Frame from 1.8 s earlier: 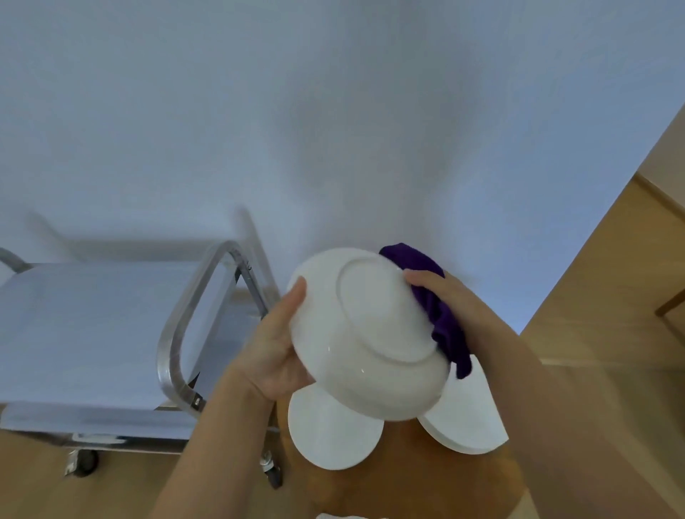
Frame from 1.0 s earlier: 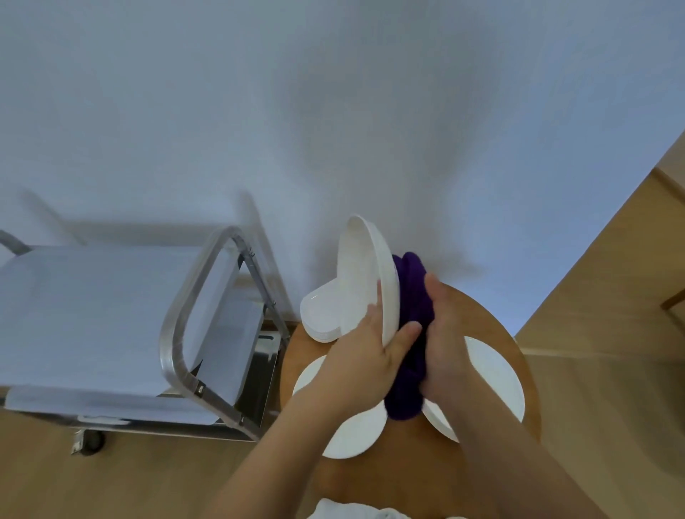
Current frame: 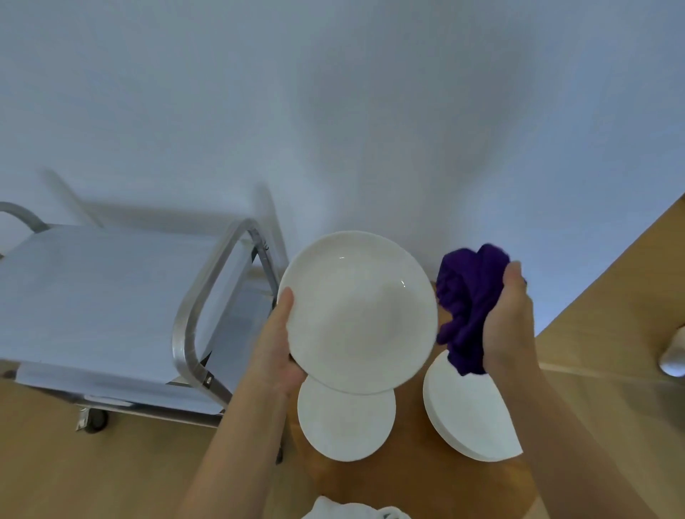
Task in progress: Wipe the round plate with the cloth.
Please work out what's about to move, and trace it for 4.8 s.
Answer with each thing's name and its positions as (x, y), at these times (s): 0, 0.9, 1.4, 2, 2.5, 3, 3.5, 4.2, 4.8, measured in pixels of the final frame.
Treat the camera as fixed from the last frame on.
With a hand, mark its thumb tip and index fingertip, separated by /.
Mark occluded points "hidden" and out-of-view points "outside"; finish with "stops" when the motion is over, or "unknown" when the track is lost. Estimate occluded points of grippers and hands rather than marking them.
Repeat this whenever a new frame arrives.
purple cloth: (469, 303) (363, 361) (338, 375) (374, 429) (386, 406) (388, 394) (453, 393) (489, 400) (512, 373)
round white plate: (359, 311) (336, 331) (351, 396) (339, 390) (341, 401) (343, 398) (352, 397) stops
round white plate: (473, 407) (473, 407) (473, 407) (473, 407) (473, 407) (473, 407) (473, 407) (477, 393) (477, 378)
left hand: (293, 289)/(324, 284) (283, 305)/(316, 305) (320, 362)/(335, 370) (307, 369)/(319, 380) (302, 389)/(288, 390) (316, 383)/(293, 376) (427, 383)/(410, 392) (438, 378)/(438, 387) (435, 345)/(445, 345)
right hand: (507, 259)/(469, 266) (355, 390)/(357, 365) (320, 379)/(332, 362) (363, 429)/(373, 415) (377, 406)/(389, 394) (379, 396)/(392, 381) (442, 399)/(455, 383) (478, 399)/(488, 387) (495, 371)/(519, 352)

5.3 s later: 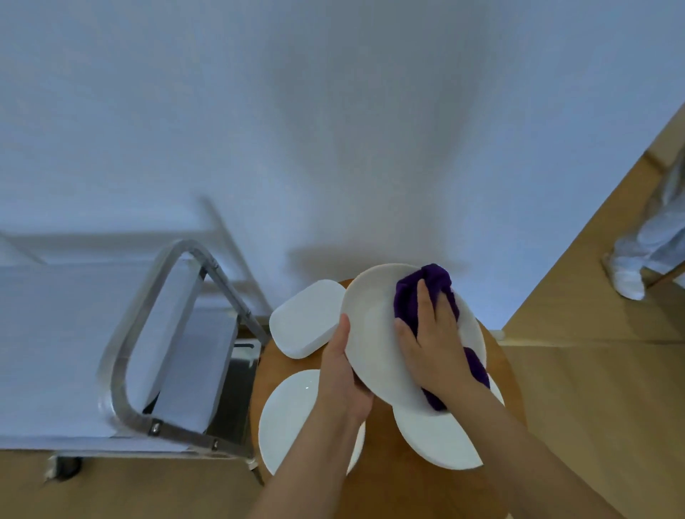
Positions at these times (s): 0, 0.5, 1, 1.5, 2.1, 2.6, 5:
purple cloth: (423, 305) (317, 307) (395, 280) (267, 306) (400, 387) (407, 383) (360, 347)
round white plate: (409, 337) (370, 313) (350, 329) (326, 313) (334, 304) (298, 319) (303, 304)
left hand: (348, 314)/(376, 305) (291, 290)/(335, 285) (275, 300)/(311, 293) (237, 272)/(293, 273) (205, 260)/(215, 253) (216, 288)/(250, 268) (302, 300)/(308, 314)
right hand: (400, 313)/(423, 274) (303, 351)/(294, 297) (369, 320)/(378, 268) (224, 376)/(226, 294) (342, 315)/(377, 255) (425, 285)/(387, 315) (339, 208)/(348, 185)

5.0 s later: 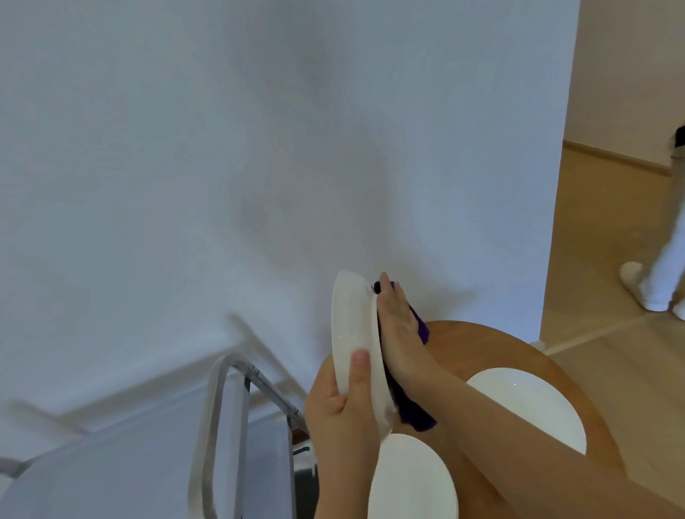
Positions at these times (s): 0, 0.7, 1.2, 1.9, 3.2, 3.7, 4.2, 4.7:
purple cloth: (412, 375) (463, 398) (392, 377) (375, 431) (446, 467) (463, 464) (527, 441) (562, 434)
round white plate: (359, 348) (379, 369) (360, 364) (355, 404) (401, 513) (402, 506) stops
left hand: (357, 345)/(365, 352) (306, 350)/(317, 360) (321, 358)/(352, 340) (318, 401)/(343, 382) outside (371, 514)/(332, 515) (482, 435)/(468, 445) (468, 436)/(472, 444)
right hand: (356, 274)/(354, 257) (390, 352)/(398, 329) (386, 418)/(365, 376) (374, 461)/(344, 435) (447, 468)/(440, 447) (459, 464)/(455, 437) (527, 435)/(520, 415) (565, 429)/(554, 412)

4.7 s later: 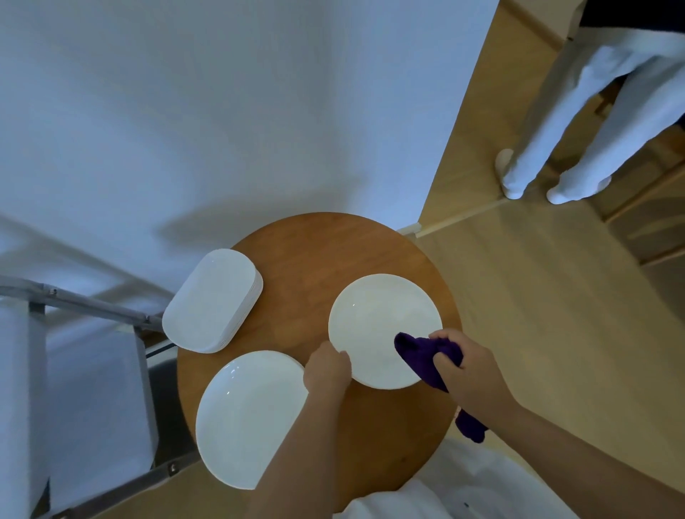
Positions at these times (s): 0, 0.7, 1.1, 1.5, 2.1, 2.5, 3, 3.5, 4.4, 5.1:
purple cloth: (428, 360) (437, 365) (418, 376) (428, 360) (397, 330) (237, 338) (271, 380) (105, 411) (305, 484) (329, 319)
round white plate: (384, 330) (385, 330) (385, 329) (385, 330) (374, 341) (333, 352) (227, 395) (226, 400) (181, 401) (130, 474)
left hand: (337, 347)/(340, 352) (339, 341)/(340, 349) (341, 343)/(342, 355) (340, 324)/(348, 327) (306, 343)/(326, 342) (221, 380)/(254, 351) (95, 416)/(192, 352) (38, 434)/(157, 359) (44, 405)/(79, 385) outside/(87, 392)
right hand: (432, 353)/(426, 339) (442, 356)/(437, 339) (416, 367)/(414, 357) (430, 331)/(431, 324) (383, 309)/(418, 275) (211, 365)/(231, 288) (269, 425)/(251, 359) (98, 465)/(75, 368) (227, 483)/(213, 378) (333, 244)/(305, 258)

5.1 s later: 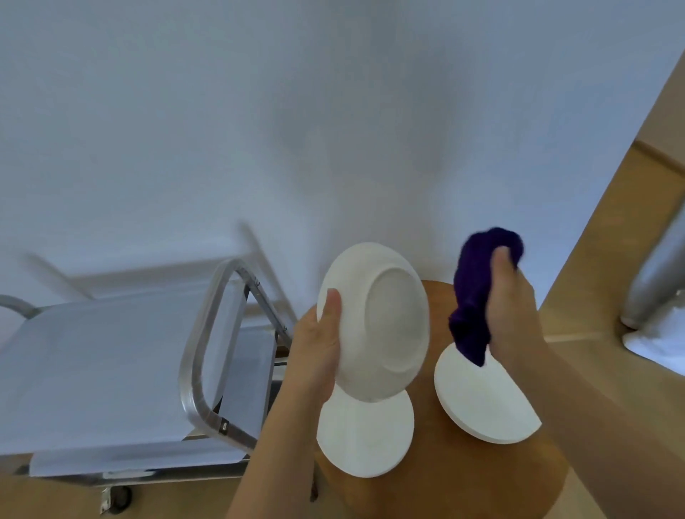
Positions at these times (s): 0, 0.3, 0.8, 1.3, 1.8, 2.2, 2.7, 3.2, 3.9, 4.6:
purple cloth: (478, 289) (368, 266) (437, 278) (422, 304) (476, 267) (454, 310) (433, 353) (464, 350) (470, 306) (335, 343)
round white plate: (375, 321) (392, 351) (370, 275) (369, 260) (414, 309) (380, 288) (396, 265) (399, 299) (371, 307) (360, 308)
left hand: (334, 288)/(357, 287) (377, 298)/(387, 302) (343, 256)/(343, 249) (358, 247)/(355, 256) (313, 252)/(396, 258) (372, 268)/(388, 262) (434, 316)/(430, 315) (385, 354)/(436, 312) (296, 286)/(339, 274) (297, 290)/(340, 296)
right hand: (494, 244)/(471, 256) (358, 275)/(353, 238) (420, 237)/(419, 216) (415, 279)/(427, 255) (453, 272)/(440, 265) (443, 266)/(433, 281) (425, 268)/(395, 289) (451, 276)/(420, 288) (463, 263)/(460, 272) (333, 369)/(313, 345)

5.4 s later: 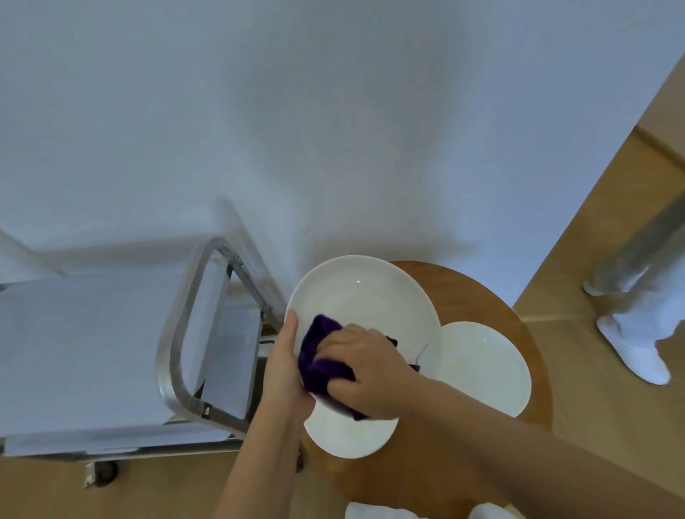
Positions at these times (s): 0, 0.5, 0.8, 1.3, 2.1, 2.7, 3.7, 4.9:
purple cloth: (324, 358) (410, 368) (420, 387) (414, 395) (460, 382) (516, 384) (492, 342) (399, 294)
round white plate: (364, 332) (348, 376) (346, 401) stops
round white plate: (482, 369) (482, 369) (482, 369) (482, 369) (482, 369) (472, 361) (460, 354) (399, 319)
left hand: (295, 310)/(330, 319) (301, 353)/(319, 353) (311, 381)/(315, 390) (308, 392)/(308, 410) (422, 369)/(411, 377) (430, 356)/(430, 360) (417, 339)/(417, 334) (353, 303)/(365, 290)
right hand: (321, 374)/(310, 370) (393, 362)/(408, 368) (412, 372)/(419, 385) (409, 385)/(411, 391) (457, 374)/(456, 373) (512, 381)/(513, 381) (467, 342)/(505, 314) (391, 296)/(389, 258)

